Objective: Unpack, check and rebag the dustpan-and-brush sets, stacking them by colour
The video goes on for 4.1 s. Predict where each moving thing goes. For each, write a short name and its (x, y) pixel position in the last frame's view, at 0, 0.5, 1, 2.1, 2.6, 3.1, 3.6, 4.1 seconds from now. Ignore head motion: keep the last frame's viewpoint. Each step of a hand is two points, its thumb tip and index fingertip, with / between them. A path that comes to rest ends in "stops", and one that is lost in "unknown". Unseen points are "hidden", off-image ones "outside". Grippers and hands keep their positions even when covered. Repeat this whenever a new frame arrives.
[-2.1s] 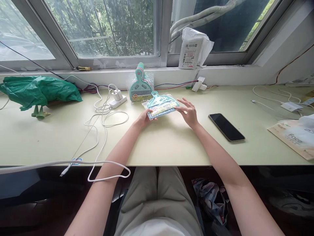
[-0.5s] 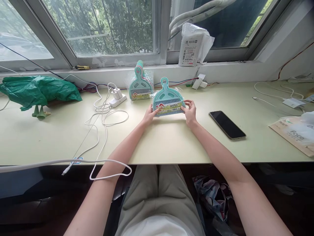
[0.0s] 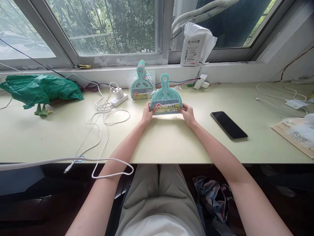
mint green dustpan: (166, 98) (162, 100) (144, 92) (140, 90) stops
mint green hand brush: (166, 96) (163, 98) (144, 91) (140, 88) stops
colourful paper label card: (166, 108) (162, 108) (145, 99) (141, 96) stops
clear plastic wrapper bag: (166, 98) (162, 100) (144, 92) (140, 90) stops
left hand: (156, 108)/(154, 104) (150, 109)/(151, 104) (134, 105)/(130, 103) (139, 108)/(141, 107) (140, 109)/(144, 107) (142, 110)/(147, 110) (144, 111)/(148, 112) (144, 111)/(149, 112)
right hand: (177, 107)/(176, 103) (174, 110)/(174, 108) (157, 101)/(154, 99) (153, 97)/(154, 91) (159, 100)/(159, 97) (167, 113)/(163, 113) stops

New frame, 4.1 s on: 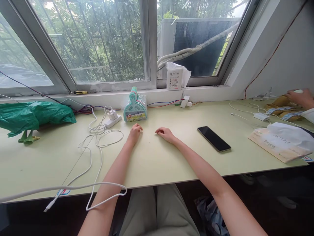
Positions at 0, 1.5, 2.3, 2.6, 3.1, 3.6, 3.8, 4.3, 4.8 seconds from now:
mint green dustpan: (134, 111) (134, 111) (134, 111) (134, 111) (134, 111) (134, 111) (134, 111) (136, 112) (146, 123)
mint green hand brush: (134, 109) (134, 109) (134, 109) (134, 109) (134, 109) (134, 109) (134, 110) (136, 111) (146, 121)
colourful paper label card: (135, 117) (135, 117) (135, 117) (135, 117) (135, 117) (135, 117) (135, 117) (138, 120) (148, 130)
clear plastic wrapper bag: (134, 111) (134, 111) (134, 111) (134, 111) (134, 111) (134, 111) (134, 111) (136, 112) (146, 123)
left hand: (139, 130)/(143, 131) (139, 130)/(144, 132) (139, 131)/(145, 132) (139, 130)/(144, 131) (137, 129)/(143, 128) (137, 128)/(140, 127) (136, 128)/(141, 127) (134, 123)/(136, 122) (138, 121)/(135, 119)
right hand: (159, 133)/(156, 134) (160, 133)/(156, 134) (160, 133)/(156, 134) (160, 133)/(156, 134) (155, 127)/(151, 124) (144, 120)/(146, 115) (144, 120)/(145, 118) (146, 123)/(145, 121) (158, 132)/(157, 129)

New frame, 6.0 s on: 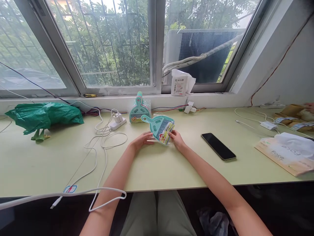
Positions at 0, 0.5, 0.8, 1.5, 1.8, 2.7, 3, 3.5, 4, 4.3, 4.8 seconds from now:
mint green dustpan: (161, 127) (163, 130) (165, 130) (170, 128) (166, 128) (161, 139) (165, 144) (166, 145) (158, 143) stops
mint green hand brush: (159, 126) (161, 130) (163, 129) (168, 128) (164, 127) (159, 137) (162, 142) (165, 141) (183, 137) (181, 138) (184, 139)
colourful paper label card: (166, 132) (169, 133) (171, 133) (175, 131) (171, 132) (195, 124) stops
clear plastic wrapper bag: (159, 128) (158, 129) (152, 125) (120, 126) (124, 139) stops
left hand: (154, 134)/(157, 134) (150, 131)/(152, 132) (147, 128)/(148, 124) (111, 132)/(102, 124) (140, 123)/(145, 123) (153, 130)/(154, 135) (160, 133)/(162, 137) (160, 132)/(164, 134) (149, 134)/(150, 135) (146, 130)/(147, 132) (147, 135)/(145, 139)
right hand: (167, 132)/(169, 132) (168, 132)/(171, 129) (172, 132)/(172, 129) (175, 130)/(177, 128) (172, 131)/(172, 129) (183, 127)/(181, 129) (164, 136)/(164, 137) (168, 132)/(166, 135) (184, 130)/(184, 132) (183, 131)/(184, 133) (183, 135)/(185, 134)

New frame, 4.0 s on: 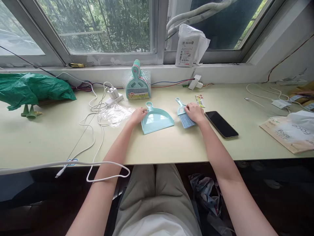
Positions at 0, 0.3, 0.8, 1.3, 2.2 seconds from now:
mint green dustpan: (156, 121) (156, 120) (157, 120) (173, 118) (174, 119)
mint green hand brush: (184, 114) (183, 116) (186, 117) (172, 119) (172, 120)
left hand: (147, 112)/(149, 113) (144, 107)/(145, 110) (146, 112)/(143, 117) (162, 118)/(161, 123) (157, 118)/(162, 117)
right hand: (185, 107)/(186, 110) (185, 109)/(185, 111) (184, 113)/(186, 112) (170, 115)/(171, 114) (166, 117)/(167, 117)

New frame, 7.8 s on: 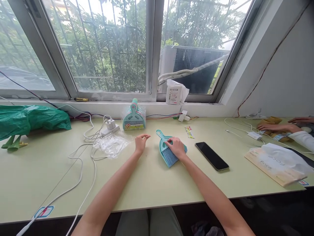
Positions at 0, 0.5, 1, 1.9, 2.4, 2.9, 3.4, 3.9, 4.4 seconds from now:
mint green dustpan: (170, 151) (163, 146) (156, 142) (153, 141) (155, 140) (155, 136) (158, 134) (158, 135) (164, 134)
mint green hand brush: (167, 149) (160, 145) (155, 140) (152, 139) (154, 138) (154, 134) (156, 133) (157, 133) (162, 133)
colourful paper label card: (189, 132) (189, 132) (185, 131) (155, 147) (156, 147) (158, 143) (161, 141) (162, 141) (166, 139)
clear plastic wrapper bag: (112, 144) (112, 144) (112, 144) (112, 144) (112, 144) (112, 144) (112, 144) (112, 144) (131, 139)
left hand: (150, 133)/(151, 136) (158, 144)/(158, 140) (148, 134)/(149, 134) (150, 136)/(152, 137) (154, 145)/(152, 138) (153, 140)/(150, 134) (153, 140)/(153, 136) (147, 134)/(149, 136) (133, 144)/(138, 141)
right hand: (166, 141)/(168, 144) (159, 137)/(161, 139) (187, 135)/(190, 134) (162, 145)/(159, 143) (165, 143)/(162, 139) (165, 138)/(167, 134) (160, 140)/(161, 139) (161, 141)/(162, 139) (165, 140)/(166, 138)

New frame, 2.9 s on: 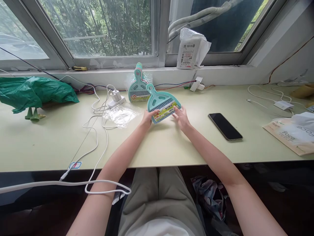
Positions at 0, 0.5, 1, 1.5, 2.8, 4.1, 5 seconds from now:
mint green dustpan: (162, 106) (166, 104) (166, 105) (171, 104) (167, 107) (168, 104) (169, 101)
mint green hand brush: (161, 104) (164, 102) (164, 103) (169, 102) (164, 105) (166, 102) (167, 98)
colourful paper label card: (165, 112) (169, 110) (170, 111) (174, 109) (170, 111) stops
clear plastic wrapper bag: (121, 115) (121, 115) (121, 115) (136, 109) (148, 93) (160, 97) (165, 93)
left hand: (160, 110)/(157, 104) (160, 110)/(160, 106) (153, 103)/(155, 106) (139, 115)/(145, 112) (146, 102)/(137, 92) (165, 112)/(161, 105) (161, 109)/(156, 101)
right hand: (173, 107)/(175, 104) (168, 110)/(169, 109) (169, 111)/(169, 109) (173, 110)/(174, 108) (169, 112)/(169, 110) (170, 110)/(171, 109) (177, 104)/(173, 105)

